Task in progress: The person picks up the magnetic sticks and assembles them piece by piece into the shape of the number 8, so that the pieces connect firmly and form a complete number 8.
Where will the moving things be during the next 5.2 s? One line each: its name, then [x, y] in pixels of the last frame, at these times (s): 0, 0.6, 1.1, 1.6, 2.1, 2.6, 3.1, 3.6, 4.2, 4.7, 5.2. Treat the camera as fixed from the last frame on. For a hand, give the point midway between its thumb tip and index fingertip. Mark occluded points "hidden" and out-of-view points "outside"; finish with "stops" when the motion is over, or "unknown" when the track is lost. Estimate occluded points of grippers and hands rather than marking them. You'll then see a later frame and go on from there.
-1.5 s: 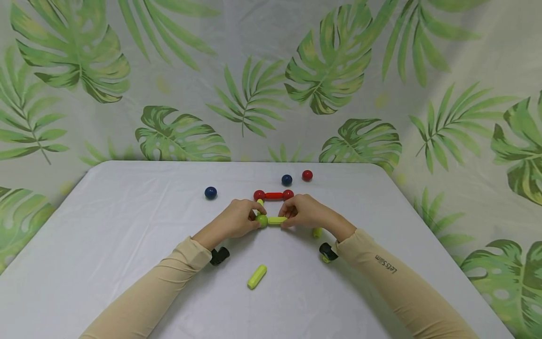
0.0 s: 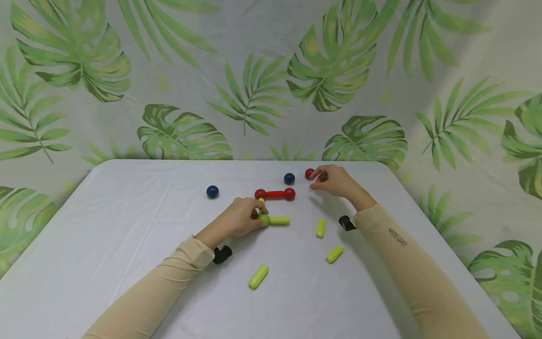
red magnetic ball: [310, 174] [310, 174] [310, 174] [310, 174] [309, 176] [308, 179] [311, 183] [310, 189] [302, 204] [299, 214] [296, 217]
right hand: [314, 183] [314, 172] [313, 171] [313, 174] [310, 176] [308, 179] [312, 183] [312, 191] [303, 205] [300, 214] [297, 218]

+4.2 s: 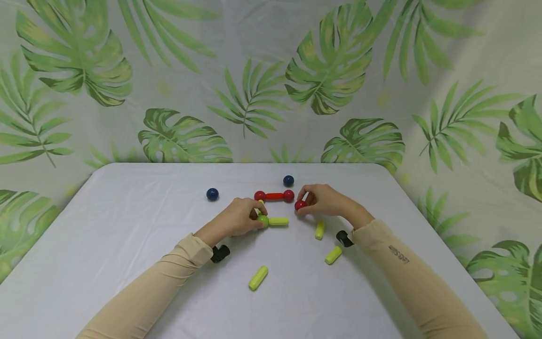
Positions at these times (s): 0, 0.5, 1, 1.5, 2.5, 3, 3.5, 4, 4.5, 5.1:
red magnetic ball: [301, 205] [297, 216] [295, 219] stops
left hand: [269, 220] [270, 221] [269, 220] [270, 216] [268, 209] stops
right hand: [302, 207] [299, 216] [296, 220] [295, 220] [295, 219] [296, 215] [282, 229] [268, 260] [263, 271] [262, 274]

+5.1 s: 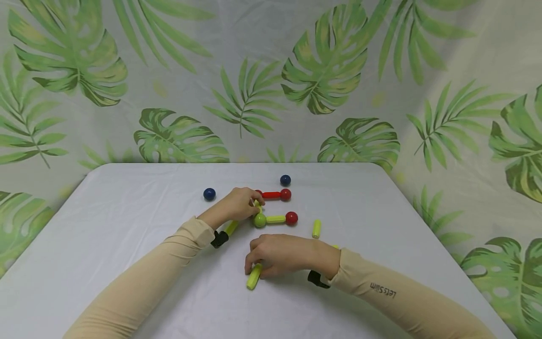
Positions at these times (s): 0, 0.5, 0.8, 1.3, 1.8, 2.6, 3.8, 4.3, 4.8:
yellow-green magnetic stick: [254, 276] [252, 276] [254, 273] [262, 251] [273, 215] [291, 199] [289, 205] stops
left hand: [265, 208] [269, 213] stops
right hand: [259, 273] [257, 278] [259, 274] [266, 253] [278, 219] [293, 199] [292, 207] stops

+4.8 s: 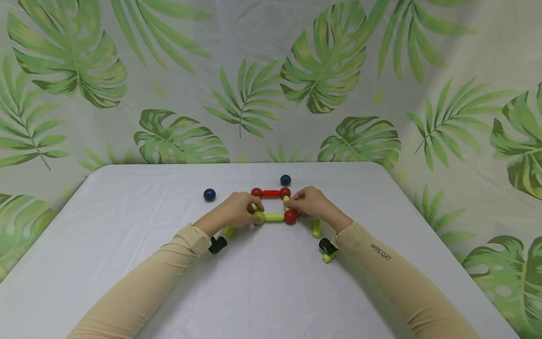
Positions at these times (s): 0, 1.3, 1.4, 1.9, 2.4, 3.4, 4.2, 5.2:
yellow-green magnetic stick: [230, 231] [230, 231] [230, 231] [232, 228] [232, 228] [237, 231] [251, 231] [255, 231]
left hand: [267, 216] [249, 213] [245, 215] [238, 224] [238, 226] [243, 230] [255, 230] [260, 230]
right hand: [292, 205] [282, 202] [278, 204] [265, 213] [261, 216] stops

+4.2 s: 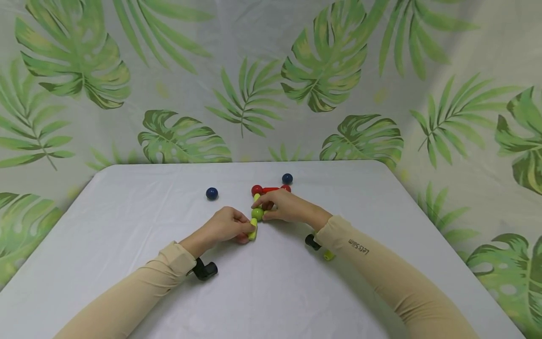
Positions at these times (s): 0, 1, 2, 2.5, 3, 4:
left hand: [257, 229] [261, 228] [260, 226] [250, 221] [236, 206] [220, 187]

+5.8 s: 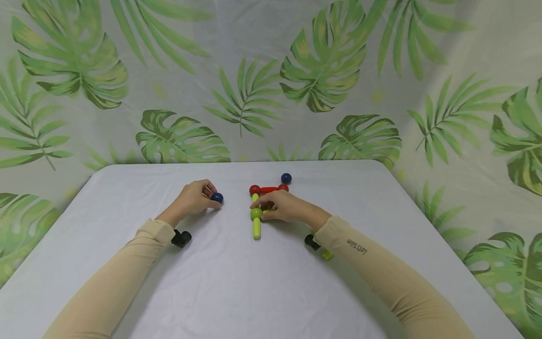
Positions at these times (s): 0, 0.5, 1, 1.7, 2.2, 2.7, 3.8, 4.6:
blue magnetic ball: [217, 199] [230, 212] [238, 229] [252, 244] [255, 243] stops
left hand: [223, 199] [236, 213] [243, 230] [255, 245] [259, 245] [261, 243] stops
right hand: [260, 214] [259, 214] [260, 214] [260, 213] [260, 213] [260, 213] [273, 209] [312, 218]

